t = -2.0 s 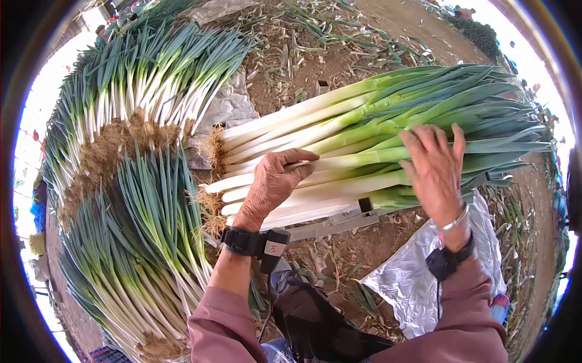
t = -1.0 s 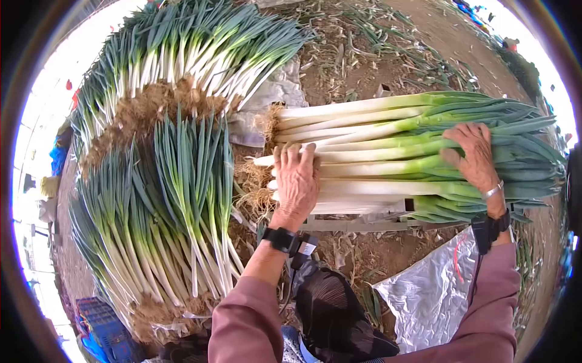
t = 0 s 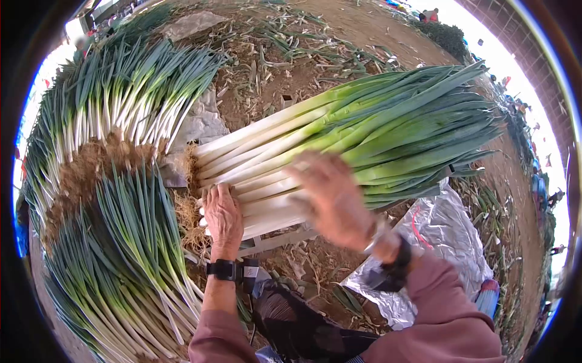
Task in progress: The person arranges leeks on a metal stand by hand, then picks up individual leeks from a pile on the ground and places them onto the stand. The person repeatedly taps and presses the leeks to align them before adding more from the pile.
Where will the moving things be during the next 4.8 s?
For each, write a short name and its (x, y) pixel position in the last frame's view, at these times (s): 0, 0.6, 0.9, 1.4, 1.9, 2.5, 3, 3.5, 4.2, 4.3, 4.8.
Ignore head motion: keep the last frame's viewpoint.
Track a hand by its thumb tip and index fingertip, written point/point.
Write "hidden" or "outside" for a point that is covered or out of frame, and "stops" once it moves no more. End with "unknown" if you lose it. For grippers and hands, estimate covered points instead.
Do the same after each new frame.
trimmed leek with green leaves: (153, 270) (153, 270) (153, 270) (150, 274) (147, 269) (97, 127) (323, 141) (340, 161) (340, 147) (338, 132) (328, 135)
left hand: (232, 193)/(228, 188) (233, 197)/(227, 190) (213, 209)/(205, 196) (165, 303)/(163, 303) (162, 296)/(160, 297) (115, 203)/(105, 181) (289, 158)/(292, 136) (256, 181)/(245, 167) (242, 183)/(232, 176) stops
right hand: (289, 195)/(292, 167) (253, 197)/(251, 176) (254, 197)/(248, 177) (257, 193)/(250, 175) (254, 196)/(249, 175) (244, 202)/(248, 177) (250, 206)/(251, 180) (248, 209)/(252, 184) (364, 142)/(341, 133) (358, 123)/(333, 115) (357, 126)/(342, 117)

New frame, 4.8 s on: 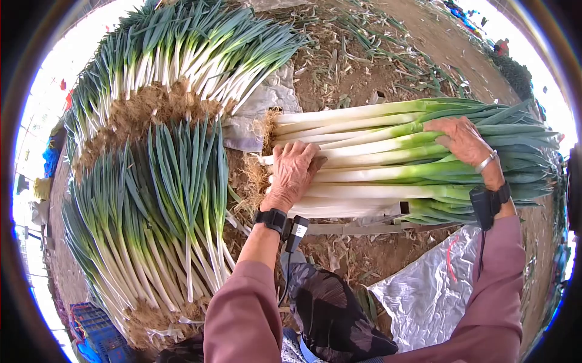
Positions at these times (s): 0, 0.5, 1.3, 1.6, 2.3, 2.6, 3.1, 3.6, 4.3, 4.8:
trimmed leek with fanned leaves: (188, 222) (188, 222) (188, 222) (188, 222) (188, 222) (188, 222) (192, 226) (191, 219) (100, 176) (422, 59)
left hand: (321, 159)/(316, 148) (315, 157)/(313, 148) (315, 155)/(311, 151) (314, 158)/(311, 151) (293, 160)/(287, 138) (186, 242)/(187, 237) (197, 267)/(191, 263) (185, 254)/(181, 251) (116, 253)/(118, 249) (366, 101)/(365, 79)
right hand: (443, 142)/(431, 129) (433, 143)/(421, 133) (371, 165)/(383, 136) (321, 173)/(329, 153) (318, 171)/(319, 148) (323, 168)/(320, 146) (328, 166)/(324, 146) (326, 166)/(321, 146) (316, 174)/(317, 149) (314, 177)/(320, 151)

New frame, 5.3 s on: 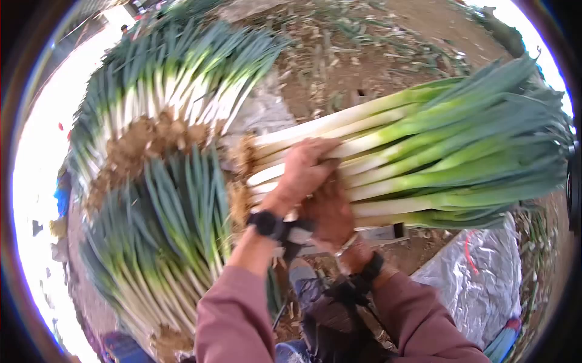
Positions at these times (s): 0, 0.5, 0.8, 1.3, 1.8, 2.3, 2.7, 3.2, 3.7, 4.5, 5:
trimmed leek with fanned leaves: (398, 131) (396, 132) (395, 127) (399, 124) (405, 129) (408, 116) (415, 105) (404, 118) (406, 111) (397, 97) (230, 172)
left hand: (337, 164)/(337, 146) (332, 161)/(330, 149) (329, 162)/(327, 145) (323, 159)/(314, 147) (324, 160)/(321, 154) (313, 156)/(311, 142) (310, 157)/(301, 142) (307, 161)/(305, 142) (305, 159)/(302, 142) (309, 153)/(298, 140) (212, 277)/(212, 274)
right hand: (295, 211)/(299, 182) (387, 153)/(388, 128) (392, 137)/(392, 114) (407, 129)/(403, 120) (358, 162)/(363, 150) (345, 140)/(351, 132) (378, 120)/(373, 122) (390, 113)/(385, 96) (401, 120)/(393, 105) (405, 100)/(386, 88) (264, 189)/(232, 148)

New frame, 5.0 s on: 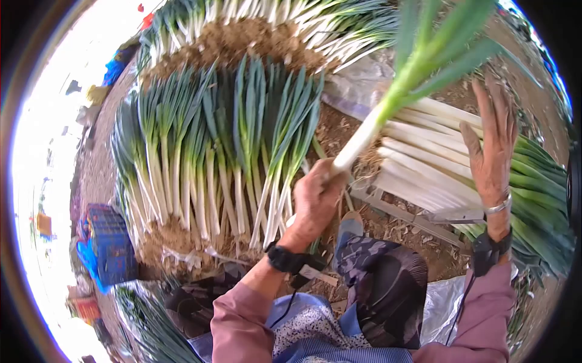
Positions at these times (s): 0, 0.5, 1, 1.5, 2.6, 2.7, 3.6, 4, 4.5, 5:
trimmed leek with fanned leaves: (395, 97) (218, 155) (252, 147) (262, 142) stops
slender trimmed leek: (280, 162) (280, 162) (280, 162) (279, 164) (413, 67) (440, 84) (509, 145) (496, 144) (488, 143) (488, 143)
left hand: (346, 171)/(340, 170) (218, 195)/(216, 198) (247, 190)/(237, 180) (267, 202)/(262, 199) (370, 144)/(368, 130) (390, 149)/(387, 129) (430, 121)/(437, 110) (418, 126)/(422, 116) (426, 133)/(425, 124) (423, 135)/(422, 124)
right hand: (465, 122)/(476, 86) (435, 153)/(436, 131) (441, 152)/(441, 134) (440, 152)/(440, 133) (449, 154)/(459, 127) (483, 148)/(495, 118) (525, 161)/(526, 147) (510, 159)/(508, 151) (496, 160)/(496, 145) (448, 152)/(457, 133)

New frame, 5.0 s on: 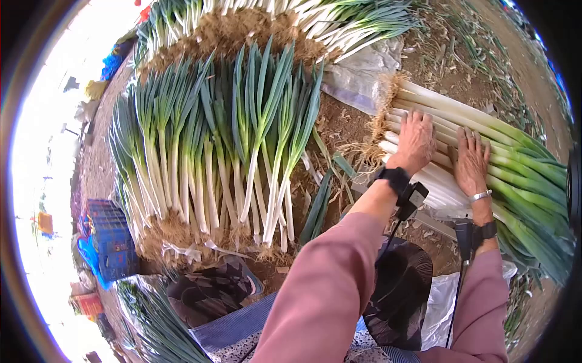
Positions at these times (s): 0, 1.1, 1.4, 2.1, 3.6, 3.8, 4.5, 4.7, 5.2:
trimmed leek with green leaves: (281, 145) (276, 143) (263, 125) (526, 93) (501, 146) (504, 146) (491, 146) stops
left hand: (427, 130)/(426, 119) (273, 185)/(266, 179) (249, 174)/(262, 174) (470, 123)/(475, 99) (433, 117)/(436, 110) (434, 116)/(437, 109) (394, 107)/(399, 97) (256, 151)/(261, 147) (269, 219)/(265, 215)

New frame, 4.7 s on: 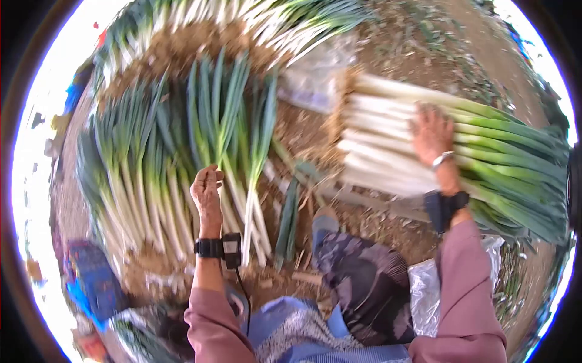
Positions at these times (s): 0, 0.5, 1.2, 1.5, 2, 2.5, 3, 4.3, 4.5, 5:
thick leek with long white stalk: (256, 168) (256, 168) (229, 161) (219, 169) (221, 162) (270, 19) (529, 97) (477, 103) (472, 111) (470, 122)
left hand: (214, 171)/(218, 166) (242, 236)/(237, 232) (228, 219)/(231, 216) (225, 216)/(231, 217) (224, 208)/(236, 211) (301, 127)/(306, 98) (493, 102)/(504, 82) (415, 94)/(420, 80) (409, 96)/(414, 85) (408, 101)/(408, 95)
right hand: (409, 123)/(420, 104) (420, 120)/(426, 100) (420, 121)/(425, 100) (418, 121)/(424, 100) (409, 122)/(420, 101) (404, 121)/(417, 102) (404, 124)/(415, 106) (491, 104)/(491, 100) (483, 114)/(481, 106) (477, 123)/(481, 120)

